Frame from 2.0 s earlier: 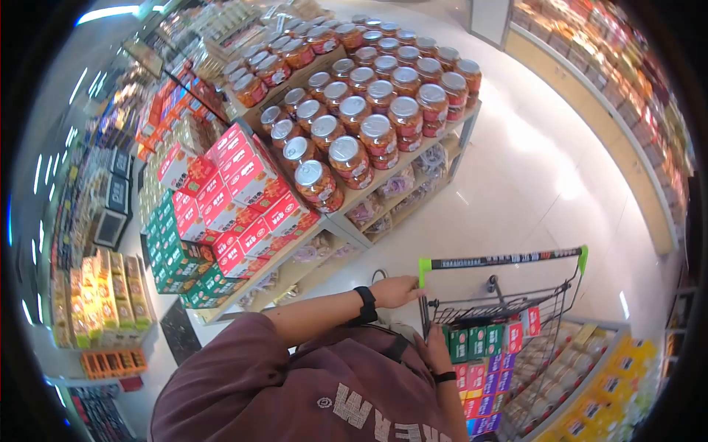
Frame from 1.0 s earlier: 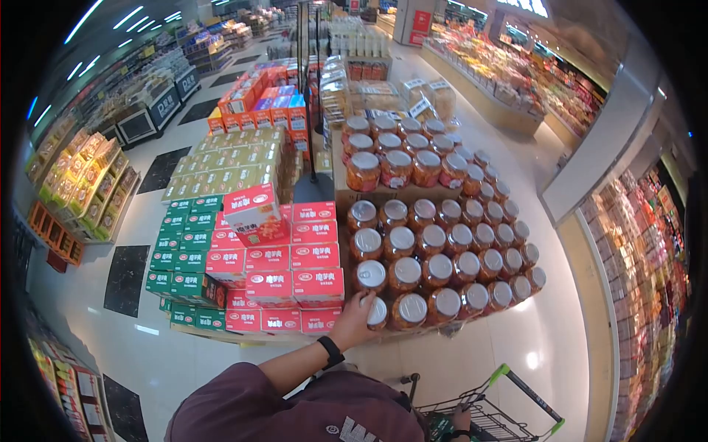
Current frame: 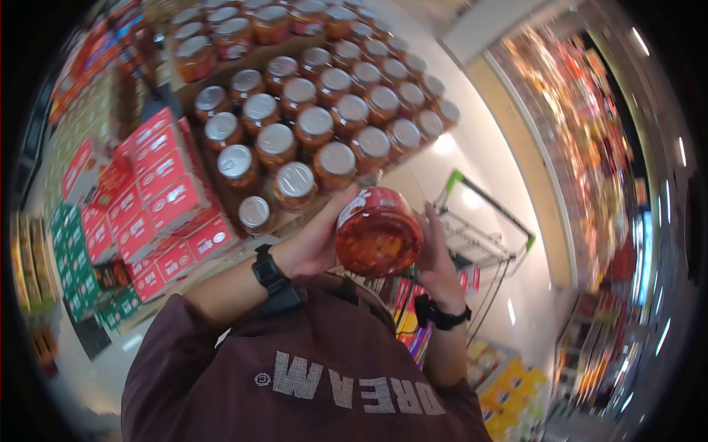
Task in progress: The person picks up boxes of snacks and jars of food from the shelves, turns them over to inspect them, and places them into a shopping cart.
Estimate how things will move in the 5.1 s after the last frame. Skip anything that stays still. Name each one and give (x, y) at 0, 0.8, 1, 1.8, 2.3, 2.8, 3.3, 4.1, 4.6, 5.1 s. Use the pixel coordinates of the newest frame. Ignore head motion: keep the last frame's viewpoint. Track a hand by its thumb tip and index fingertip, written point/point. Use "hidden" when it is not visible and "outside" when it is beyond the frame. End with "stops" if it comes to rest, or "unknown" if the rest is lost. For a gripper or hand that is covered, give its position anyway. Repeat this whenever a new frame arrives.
clear jar of pickled radish with silver lid and red label: (378, 232) (401, 257) (407, 268) (443, 292) (475, 282) (479, 303) (444, 297) (439, 320) (441, 299) (436, 291)
left hand: (351, 187)/(386, 204) (402, 290)/(409, 228) (402, 303)/(417, 238) (459, 315)/(464, 269) (472, 316)/(502, 259) (469, 309)/(491, 303) (440, 310)/(469, 263) (422, 261)/(431, 243) (385, 245)/(388, 229) (317, 236)/(311, 213)
right hand: (415, 274)/(426, 206) (401, 313)/(468, 244) (407, 307)/(455, 246) (482, 313)/(497, 275) (511, 300)/(516, 274) (525, 308)/(515, 276) (501, 303)/(495, 276) (460, 325)/(452, 325) (451, 293)/(453, 307) (442, 283)/(443, 288)

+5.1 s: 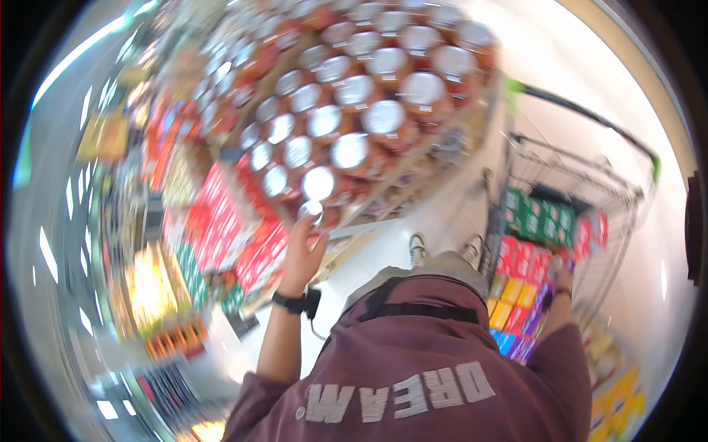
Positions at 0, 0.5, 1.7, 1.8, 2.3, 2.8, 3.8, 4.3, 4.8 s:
clear jar of pickled radish with silver lid and red label: (326, 186) (326, 186) (402, 239) (381, 236) (348, 277) (388, 273) (562, 326) (575, 278) hidden
left hand: (326, 236)/(316, 216) (327, 214)/(289, 191) (270, 293)/(297, 194) (294, 298)/(307, 199) (260, 263)/(342, 253) (315, 258)/(379, 222) (437, 226)/(439, 210) (394, 226)/(393, 216) (332, 222)/(309, 208)
right hand: (560, 259)/(565, 265) (580, 226)/(595, 222) (324, 295)/(430, 245) (305, 300)/(394, 276) (283, 345)/(387, 256) (344, 313)/(380, 310) (566, 321)/(564, 336) (574, 266)/(579, 288) (590, 257)/(599, 264)

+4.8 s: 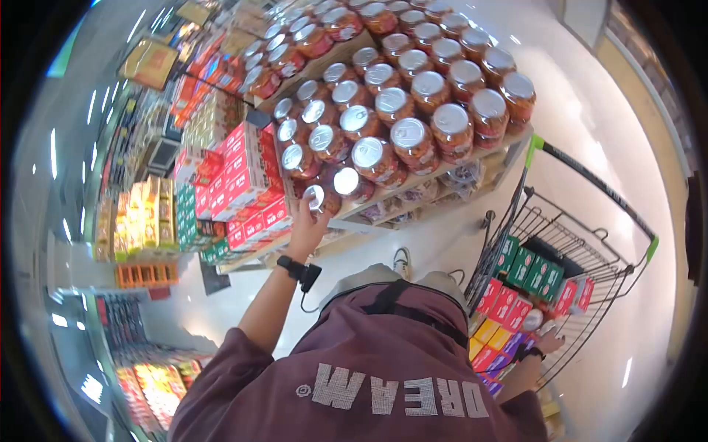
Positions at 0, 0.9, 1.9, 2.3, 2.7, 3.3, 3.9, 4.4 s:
clear jar of pickled radish with silver lid and red label: (376, 161) (369, 161) (369, 253) (373, 256) (373, 259) (380, 269) stops
left hand: (329, 212)/(313, 194) (366, 166)/(338, 134) (295, 294)/(262, 247) (299, 301)/(261, 250) (297, 301)/(268, 252) (312, 311)/(286, 277) (312, 317)/(295, 290) (305, 315)/(292, 290)
right hand: (556, 325)/(563, 335) (506, 311)/(524, 302) (312, 287)/(374, 217) (317, 287)/(380, 222) (323, 289)/(384, 227) (343, 284)/(368, 255) (345, 292)/(376, 265) (341, 295)/(374, 265)

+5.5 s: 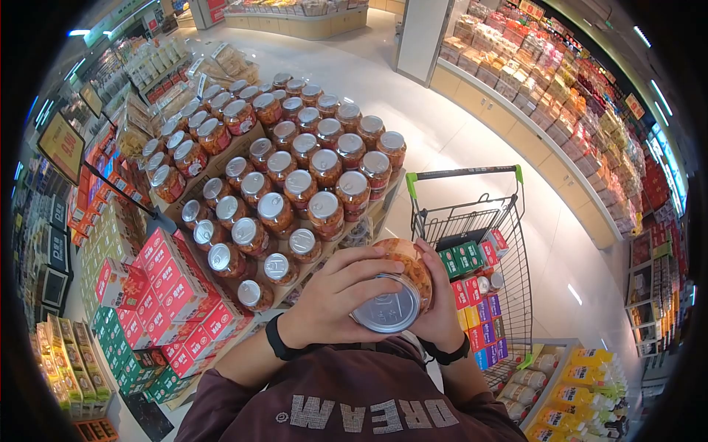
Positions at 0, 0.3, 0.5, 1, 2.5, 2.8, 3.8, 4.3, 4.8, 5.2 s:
clear jar of pickled radish with silver lid and red label: (392, 286) (391, 286) (391, 286) (394, 288) (402, 288) hidden hidden (395, 280) (367, 270) (374, 283)

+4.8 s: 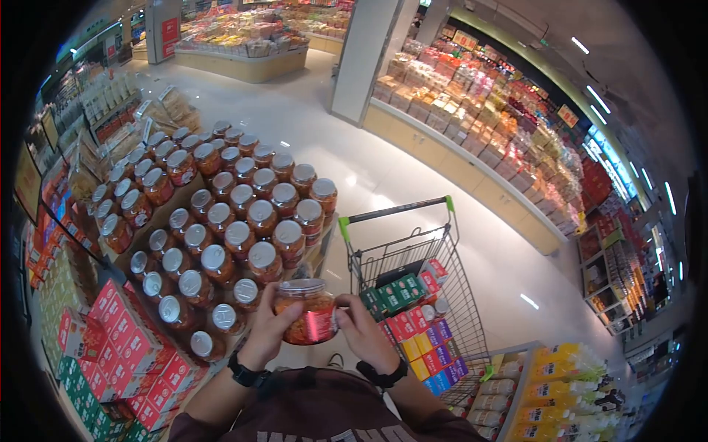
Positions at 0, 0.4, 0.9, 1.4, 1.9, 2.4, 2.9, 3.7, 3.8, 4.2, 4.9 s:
clear jar of pickled radish with silver lid and red label: (305, 313) (326, 320) (327, 336) (392, 327) (426, 347) (402, 354) stops
clear jar of pickled radish with silver lid and red label: (264, 262) (264, 262) (264, 262) (264, 262) (264, 262) (264, 262) (264, 262) (260, 259) (257, 257) (332, 321) (332, 321)
left hand: (299, 305)/(293, 284) (292, 327)/(299, 288) (317, 343)/(327, 317) (386, 347)/(398, 304) (317, 353)/(306, 338) (301, 367)/(289, 357) (253, 306)/(233, 296) (278, 268)/(248, 248) (275, 267)/(245, 247) (320, 348)/(319, 284) (313, 332)/(328, 292)
right hand: (336, 315)/(336, 300) (351, 333)/(339, 304) (351, 349)/(347, 318) (393, 335)/(396, 308) (422, 346)/(433, 342) (400, 356)/(402, 345) (426, 355)/(432, 347) (411, 365)/(421, 358) (408, 364)/(419, 356) (332, 352)/(367, 302) (372, 314)/(372, 305)

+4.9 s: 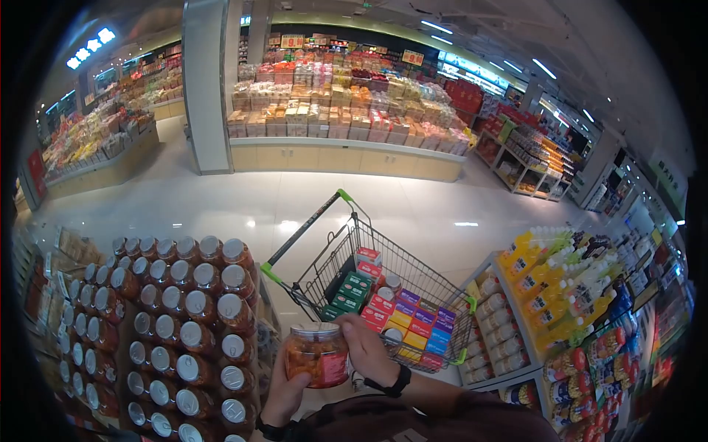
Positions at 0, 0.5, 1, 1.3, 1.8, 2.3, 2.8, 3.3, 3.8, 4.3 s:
clear jar of pickled radish with silver lid and red label: (316, 355) (343, 328) (320, 308) (351, 300) (342, 308) (394, 301) (410, 316) (400, 321) (397, 316) (393, 310)
left hand: (309, 374)/(295, 336) (343, 354)/(302, 305) (344, 325)/(305, 290) (377, 329)/(314, 286) (325, 307)/(326, 298) (320, 314)/(312, 315) (287, 408)/(271, 409) (322, 429)/(306, 435) (257, 336)/(238, 335) (247, 303)/(214, 303)
right hand: (341, 329)/(336, 321) (364, 332)/(351, 298) (358, 319)/(349, 273) (388, 271)/(346, 271) (364, 323)/(357, 270) (401, 301)/(406, 288) (405, 315)/(417, 306) (388, 321)/(393, 315) (393, 314)/(400, 301) (398, 302)/(399, 292)

